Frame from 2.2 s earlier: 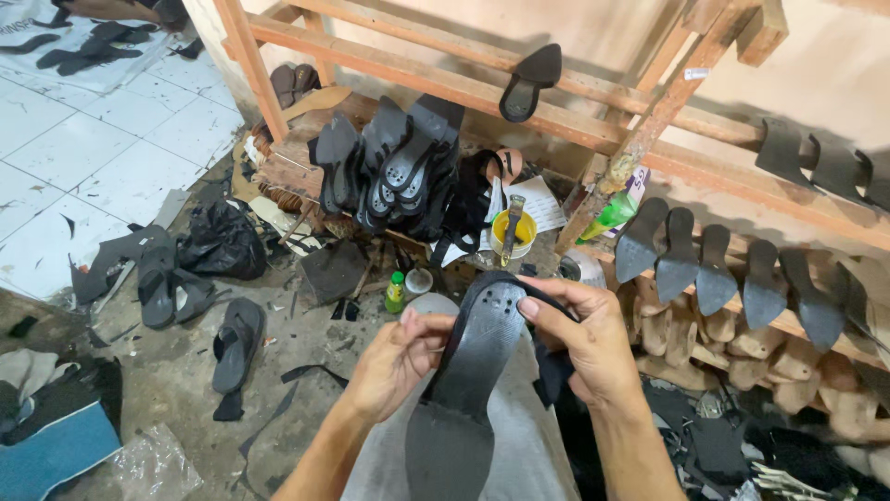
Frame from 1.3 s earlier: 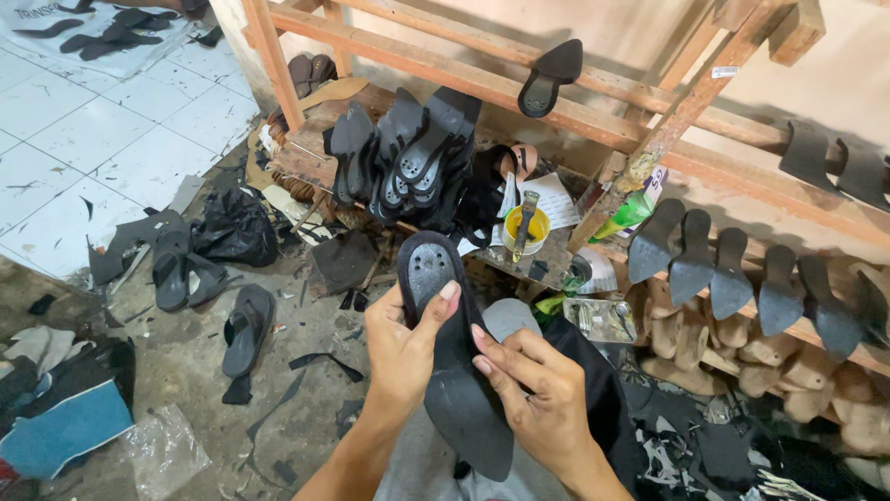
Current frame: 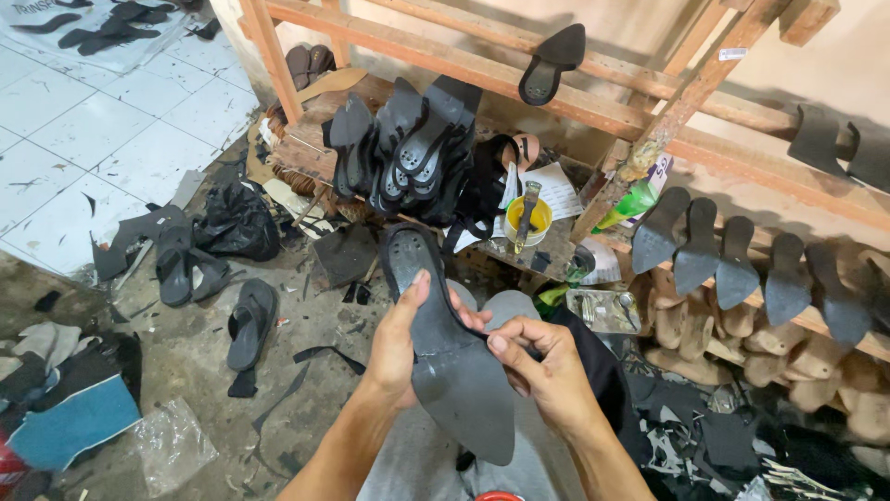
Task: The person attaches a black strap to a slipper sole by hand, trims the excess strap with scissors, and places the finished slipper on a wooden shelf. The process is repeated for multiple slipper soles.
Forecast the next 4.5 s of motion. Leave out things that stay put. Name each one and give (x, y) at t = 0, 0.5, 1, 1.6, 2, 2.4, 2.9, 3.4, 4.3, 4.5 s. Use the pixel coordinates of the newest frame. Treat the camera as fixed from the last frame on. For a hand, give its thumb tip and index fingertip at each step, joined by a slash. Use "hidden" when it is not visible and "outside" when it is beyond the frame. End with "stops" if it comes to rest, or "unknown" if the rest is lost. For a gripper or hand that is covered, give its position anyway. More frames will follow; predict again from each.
black pointed slipper sole with edge strap: (445, 345) (433, 328) (456, 377) (448, 354) (455, 337) (463, 315) (427, 317) (402, 308) (423, 338) (423, 343)
red-handled scissors: (498, 495) (498, 495) hidden hidden hidden hidden hidden hidden (523, 375) (523, 371)
left hand: (421, 272)/(457, 302) (398, 278)/(435, 297) (465, 329)/(489, 323) (467, 320)/(490, 311) (479, 316)/(486, 281) (480, 322)/(477, 275) (450, 298)/(447, 267) (408, 274)/(419, 284) (449, 304)/(455, 282) (451, 316)/(455, 285)
right hand: (494, 342)/(495, 353) (478, 371)/(481, 341) (522, 326)/(500, 307) (507, 310)/(492, 289) (509, 300)/(514, 260) (512, 297)/(519, 293) (491, 390)/(492, 390) unknown

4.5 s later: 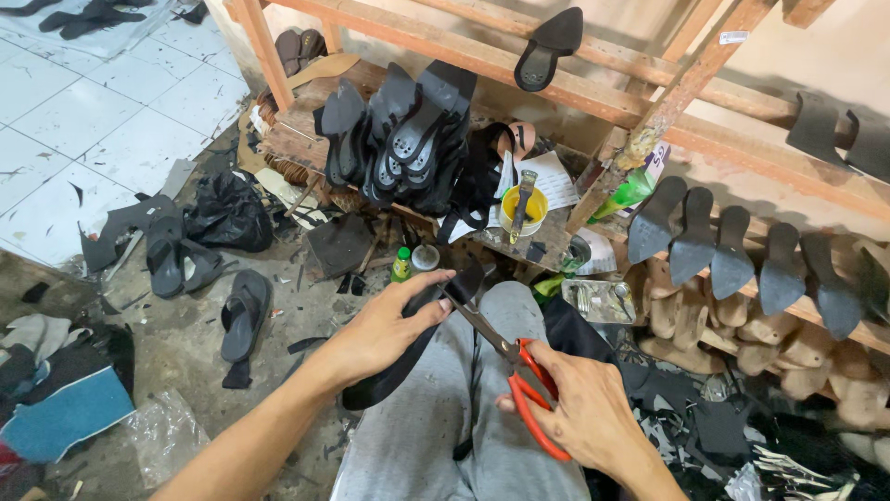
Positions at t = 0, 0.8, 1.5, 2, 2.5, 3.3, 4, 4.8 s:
black pointed slipper sole with edge strap: (417, 334) (411, 337) (405, 292) (464, 319) (414, 307) (424, 335) (399, 296) (460, 334)
red-handled scissors: (517, 362) (508, 362) (506, 431) (504, 490) (512, 428) (522, 348) (527, 447) (490, 489)
left hand: (445, 307)/(449, 276) (442, 312)/(446, 286) (410, 283)/(415, 245) (459, 321)/(467, 273) (428, 283)/(442, 265) (457, 307)/(457, 274) (416, 273)/(431, 252) (454, 316)/(468, 287)
right hand: (501, 404)/(522, 354) (508, 393)/(526, 384) (487, 491)/(487, 479) (472, 337)/(479, 333) unknown

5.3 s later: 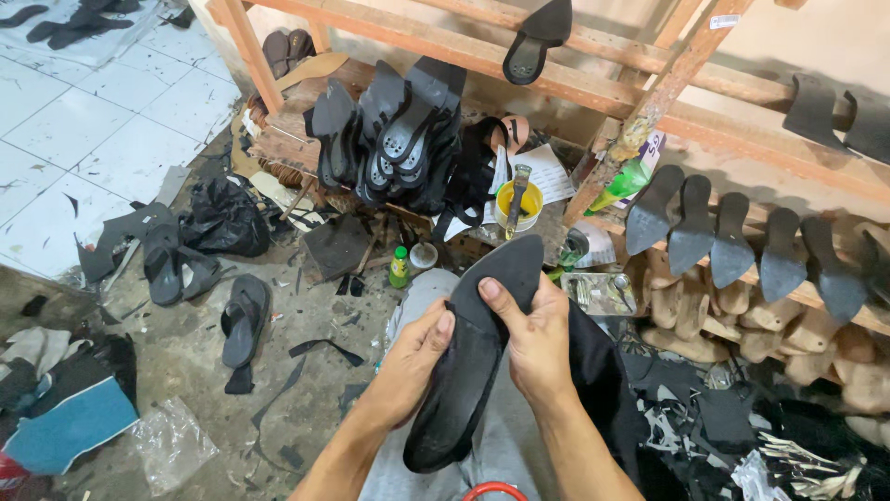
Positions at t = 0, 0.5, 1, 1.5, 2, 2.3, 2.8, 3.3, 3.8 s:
black pointed slipper sole with edge strap: (470, 351) (468, 352) (478, 348) (478, 345) (481, 345) (477, 349) (427, 309) (405, 293) (437, 349)
left hand: (446, 318)/(467, 321) (450, 319)/(448, 345) (460, 346)/(467, 335) (456, 350)/(457, 337) (460, 352)/(462, 340) (466, 347)/(460, 335) (411, 291)/(427, 288) (386, 284)/(401, 280) (407, 348)/(412, 313)
right hand: (487, 284)/(490, 279) (473, 290)/(478, 282) (473, 289)/(480, 279) (466, 291)/(475, 275) (471, 286)/(480, 272) (459, 290)/(468, 273) (461, 292)/(438, 297) (447, 328)/(433, 329) (532, 314)/(515, 319)

